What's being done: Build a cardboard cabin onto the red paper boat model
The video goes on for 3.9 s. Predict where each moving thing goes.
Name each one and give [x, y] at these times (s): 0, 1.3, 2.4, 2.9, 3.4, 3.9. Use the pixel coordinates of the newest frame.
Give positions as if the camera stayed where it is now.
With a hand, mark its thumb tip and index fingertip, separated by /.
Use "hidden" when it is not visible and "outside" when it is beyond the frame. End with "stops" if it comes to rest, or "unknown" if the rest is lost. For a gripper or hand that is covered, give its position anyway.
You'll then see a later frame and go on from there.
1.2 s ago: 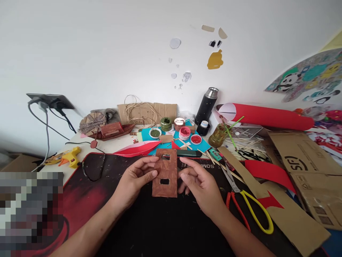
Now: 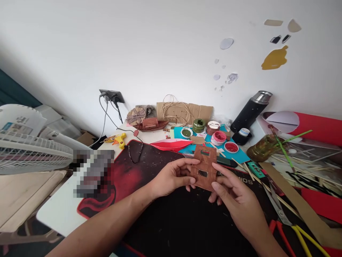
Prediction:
brown cardboard cabin piece with two windows: [204, 168] [199, 177] [190, 178] [189, 177] [189, 177] [187, 180]
left hand: [199, 183]/[201, 163] [182, 180]/[190, 170] [189, 164]/[189, 172] [188, 165]/[190, 173] stops
right hand: [213, 179]/[210, 164] [220, 175]/[211, 165] [206, 167]/[200, 165] [186, 144]/[184, 138] [184, 146]/[184, 148] [179, 148]/[179, 151]

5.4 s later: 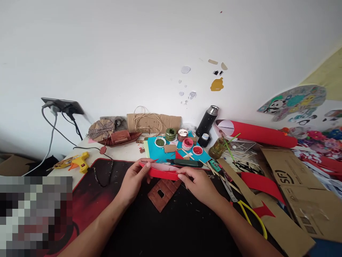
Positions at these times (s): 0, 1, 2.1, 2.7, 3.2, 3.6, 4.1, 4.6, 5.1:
brown cardboard cabin piece with two windows: [164, 191] [164, 191] [164, 191] [164, 191] [164, 191] [164, 191] [167, 188] [168, 190] [164, 177]
red paper boat: [162, 171] [164, 166] [152, 159] [153, 161] [153, 160] [154, 161] [147, 162] stops
left hand: [151, 162]/[153, 162] [145, 158]/[152, 156] [138, 153]/[138, 152] [136, 158]/[138, 156] [143, 158]/[146, 157] [152, 167]/[154, 167] [165, 180]/[164, 176] [165, 185]/[167, 171] [161, 171]/[159, 164]
right hand: [180, 173]/[176, 174] [185, 160]/[180, 161] [187, 164]/[180, 163] [182, 168]/[175, 171] [180, 171]/[175, 174] [181, 171]/[175, 174] [182, 171]/[175, 172] [183, 171]/[176, 172] [186, 167]/[180, 167]

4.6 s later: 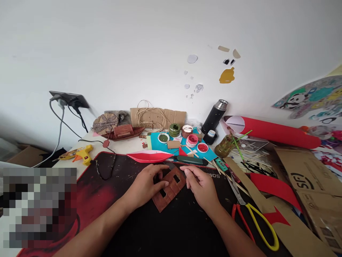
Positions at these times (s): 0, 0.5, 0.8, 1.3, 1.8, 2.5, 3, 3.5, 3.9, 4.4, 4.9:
brown cardboard cabin piece with two windows: [169, 188] [165, 174] [165, 174] [172, 179] [179, 178] [179, 179] [179, 178] [176, 173] [177, 178] [180, 175] [174, 171]
left hand: [167, 182]/[170, 168] [162, 167]/[161, 160] [162, 167]/[161, 160] [170, 173]/[168, 163] [168, 172]/[170, 165] [173, 181]/[172, 174] [175, 183]/[173, 175] [172, 178]/[171, 168] [174, 181]/[172, 171] [175, 184]/[175, 173] [170, 178]/[172, 161]
right hand: [186, 169]/[179, 169] [189, 164]/[183, 164] [184, 168]/[179, 171] [185, 167]/[183, 177] [190, 166]/[193, 180] [191, 165]/[191, 177] [191, 165]/[188, 175] [185, 170]/[185, 180] [186, 169]/[183, 176] [188, 167]/[188, 177] [186, 172]/[186, 156]

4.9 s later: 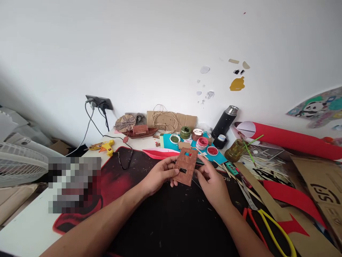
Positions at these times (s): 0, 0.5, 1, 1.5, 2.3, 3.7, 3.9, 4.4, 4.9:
brown cardboard cabin piece with two windows: [185, 166] [190, 175] [192, 160] [195, 163] [189, 161] [184, 156] [186, 158] [190, 168] [189, 173]
left hand: [182, 171]/[183, 158] [185, 179]/[188, 162] [175, 161]/[183, 157] [187, 173]/[185, 172] [185, 171]/[180, 172] [182, 167]/[178, 168] [183, 168]/[180, 168] [186, 175]/[184, 175] [185, 180]/[186, 174]
right hand: [196, 169]/[196, 156] [199, 172]/[192, 161] [200, 164]/[199, 171] [195, 168]/[192, 177] [190, 171]/[195, 185] [189, 171]/[190, 181] [190, 171]/[191, 181] [198, 164]/[194, 167] [199, 164]/[194, 163]

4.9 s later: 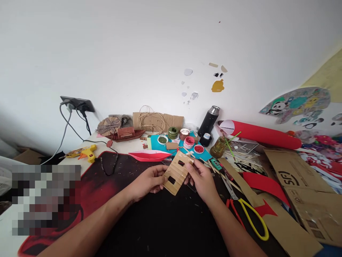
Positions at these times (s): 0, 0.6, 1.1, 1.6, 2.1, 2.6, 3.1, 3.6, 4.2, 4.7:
brown cardboard cabin piece with two windows: [176, 173] [174, 173] [171, 169] [172, 166] [173, 167] [172, 166] [172, 172] [169, 170] [176, 164] [175, 163]
left hand: [172, 180]/[173, 174] [170, 176]/[172, 171] [169, 168]/[170, 162] [165, 163]/[166, 157] [168, 172]/[167, 156] [171, 176]/[167, 155] [169, 178]/[168, 153] [169, 170]/[154, 142] [168, 166]/[169, 167] [170, 166]/[171, 167]
right hand: [185, 163]/[181, 162] [182, 168]/[176, 162] [183, 166]/[175, 163] [177, 175]/[177, 157] [178, 176]/[175, 158] [183, 166]/[181, 154] [180, 168]/[177, 158] [181, 166]/[176, 165] [180, 166]/[176, 168] [179, 166]/[174, 166]

